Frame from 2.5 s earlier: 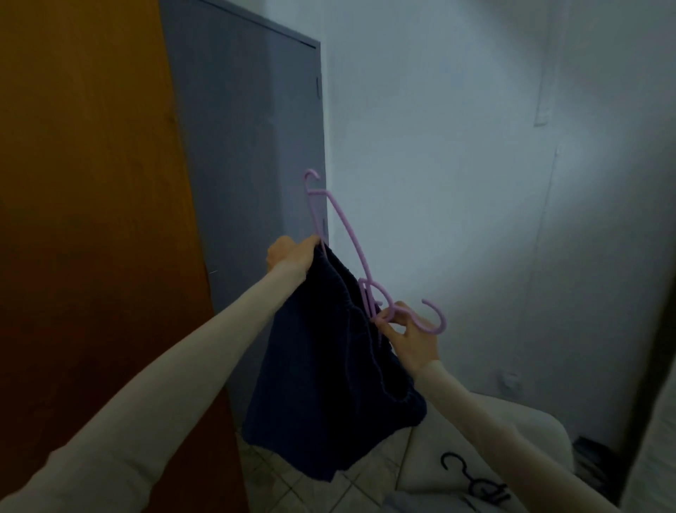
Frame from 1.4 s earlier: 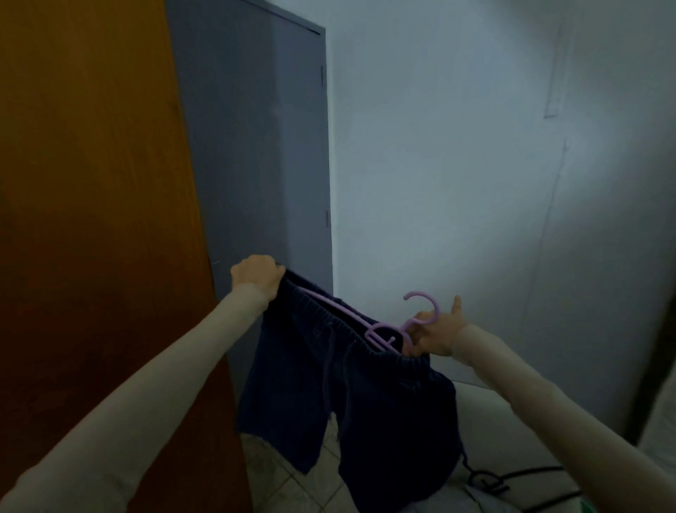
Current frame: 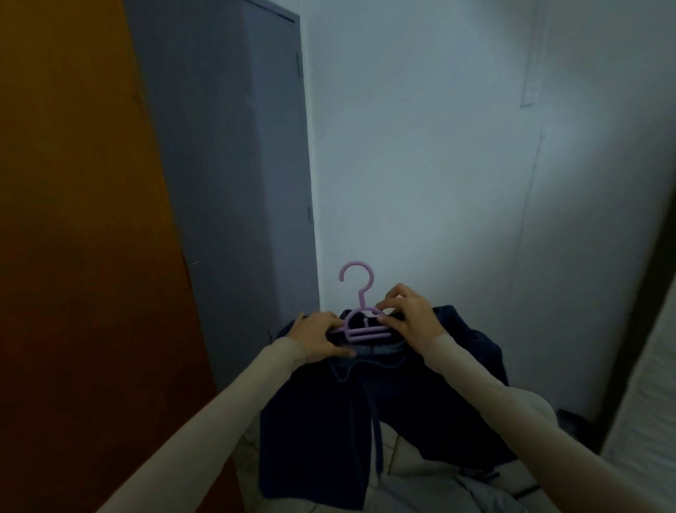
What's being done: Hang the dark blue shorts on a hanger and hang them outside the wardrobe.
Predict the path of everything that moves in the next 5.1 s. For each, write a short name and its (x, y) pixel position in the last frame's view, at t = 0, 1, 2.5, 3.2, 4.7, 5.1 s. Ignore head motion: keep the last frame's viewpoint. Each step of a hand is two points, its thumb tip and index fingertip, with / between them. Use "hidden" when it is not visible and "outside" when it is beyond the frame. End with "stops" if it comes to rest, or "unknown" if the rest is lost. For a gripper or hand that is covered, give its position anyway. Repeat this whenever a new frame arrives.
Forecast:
dark blue shorts: (375, 397) (368, 364) (336, 373) (333, 389) (389, 392) (368, 389)
light pink-purple hanger: (364, 317) (318, 293) (299, 277) (305, 276) (415, 287) (423, 278)
left hand: (354, 347)/(343, 335) (306, 307)/(299, 312) (285, 283)/(285, 279) (291, 272)/(292, 271) (310, 326)/(314, 328) (275, 306)/(278, 306)
right hand: (377, 316)/(374, 310) (426, 270)/(428, 281) (426, 299)/(423, 296) (445, 325)/(441, 314) (413, 272)/(408, 275) (426, 266)/(425, 265)

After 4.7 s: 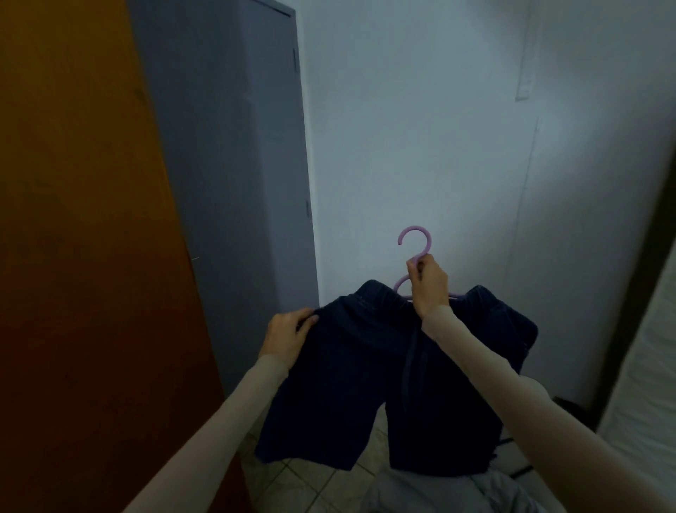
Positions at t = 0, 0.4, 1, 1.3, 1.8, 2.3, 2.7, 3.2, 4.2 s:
dark blue shorts: (391, 376) (370, 373) (369, 383) (358, 396) (215, 411) outside outside outside hidden
light pink-purple hanger: (414, 275) (422, 267) (358, 281) (343, 290) (217, 307) outside outside outside hidden
left hand: (314, 315)/(317, 317) (279, 296)/(282, 295) (323, 299)/(312, 278) (309, 307)/(306, 307) (163, 330)/(163, 331) outside outside unknown
right hand: (413, 261)/(408, 264) (425, 254)/(424, 254) (359, 266)/(361, 261) (337, 280)/(344, 273) (246, 333)/(262, 313) (39, 377)/(62, 355) outside outside unknown

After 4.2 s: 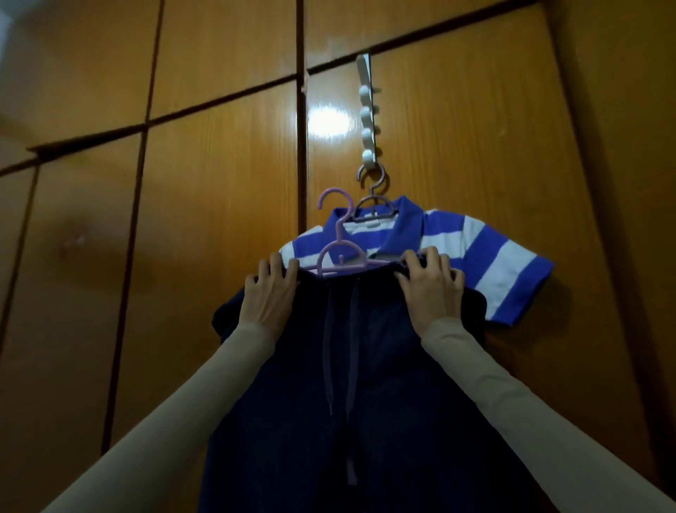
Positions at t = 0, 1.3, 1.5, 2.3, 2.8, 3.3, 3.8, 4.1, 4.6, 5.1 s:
dark blue shorts: (351, 397) (390, 308) (388, 316) (389, 347) (379, 332) (386, 336) (391, 344) (388, 352) (398, 348) (393, 357)
light pink-purple hanger: (342, 249) (380, 199) (375, 201) stops
left hand: (294, 283)/(289, 257) (345, 220)/(341, 208) (345, 235)/(326, 208) (296, 300)/(280, 290) (283, 269)/(285, 271) (284, 313)/(296, 315) (280, 305)/(290, 319) (310, 283)/(285, 265) (431, 218)/(439, 186) (433, 216)/(435, 211)
right hand: (399, 288)/(408, 274) (427, 208)/(439, 190) (430, 224)/(448, 190) (426, 297)/(419, 283) (343, 215)/(334, 208) (334, 229)/(337, 222) (339, 253)/(338, 226) (397, 246)/(398, 221) (480, 276)/(493, 274) (487, 304)/(484, 304)

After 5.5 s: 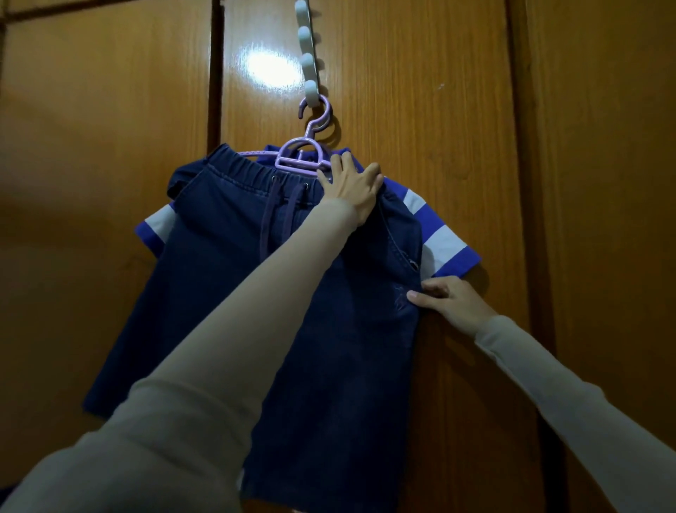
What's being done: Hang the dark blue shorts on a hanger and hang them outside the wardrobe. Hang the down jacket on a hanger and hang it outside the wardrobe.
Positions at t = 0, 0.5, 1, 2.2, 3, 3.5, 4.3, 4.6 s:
left hand: (376, 172)/(369, 178) (376, 219)/(369, 183) (436, 348)/(420, 310) unknown
right hand: (402, 293)/(400, 293) (414, 280)/(419, 284) (504, 358)/(498, 350) unknown

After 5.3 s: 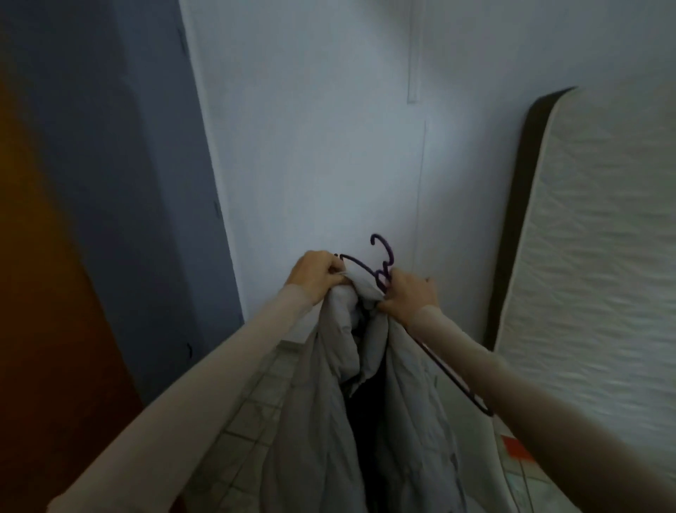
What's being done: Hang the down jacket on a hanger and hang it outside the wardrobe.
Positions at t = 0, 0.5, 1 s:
gray down jacket: (361, 413) (288, 360) (270, 390)
dark purple hanger: (391, 283) (330, 193) (293, 245)
left hand: (345, 277)/(344, 276) (286, 227)/(275, 237) (257, 344)/(239, 329)
right hand: (378, 298)/(390, 277) (331, 206)/(337, 190) (300, 255)/(301, 245)

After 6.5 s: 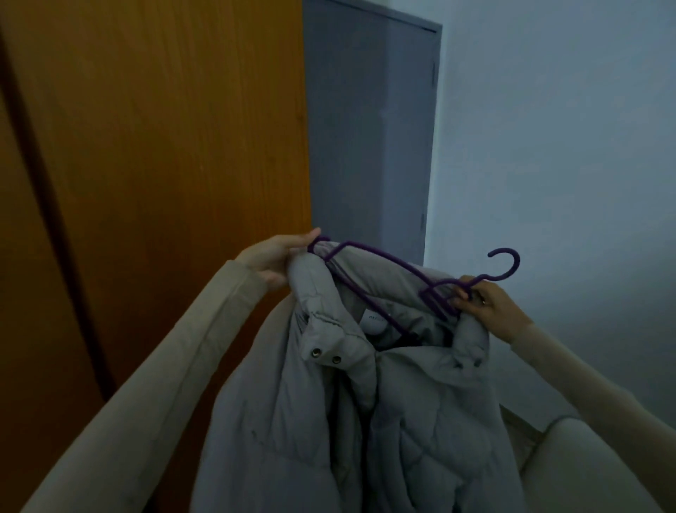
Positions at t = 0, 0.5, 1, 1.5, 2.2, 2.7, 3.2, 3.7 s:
gray down jacket: (359, 407) (383, 417) (408, 436) (476, 486) outside (616, 497) (616, 511) outside
dark purple hanger: (436, 296) (451, 321) (430, 331) (502, 360) (653, 402) (648, 383) (632, 406) (643, 404)
left hand: (324, 236)/(331, 245) (328, 296)/(317, 275) (381, 311)/(377, 303) (427, 333)/(438, 300) (586, 378)/(563, 356) (577, 375)/(571, 358) (583, 396)/(565, 397) (565, 422)/(562, 398)
right hand: (450, 301)/(462, 302) (439, 303)/(454, 322) (412, 313)/(441, 323) (480, 335)/(520, 360) (620, 367)/(670, 395) (631, 356)/(663, 376) (636, 391)/(662, 389) outside

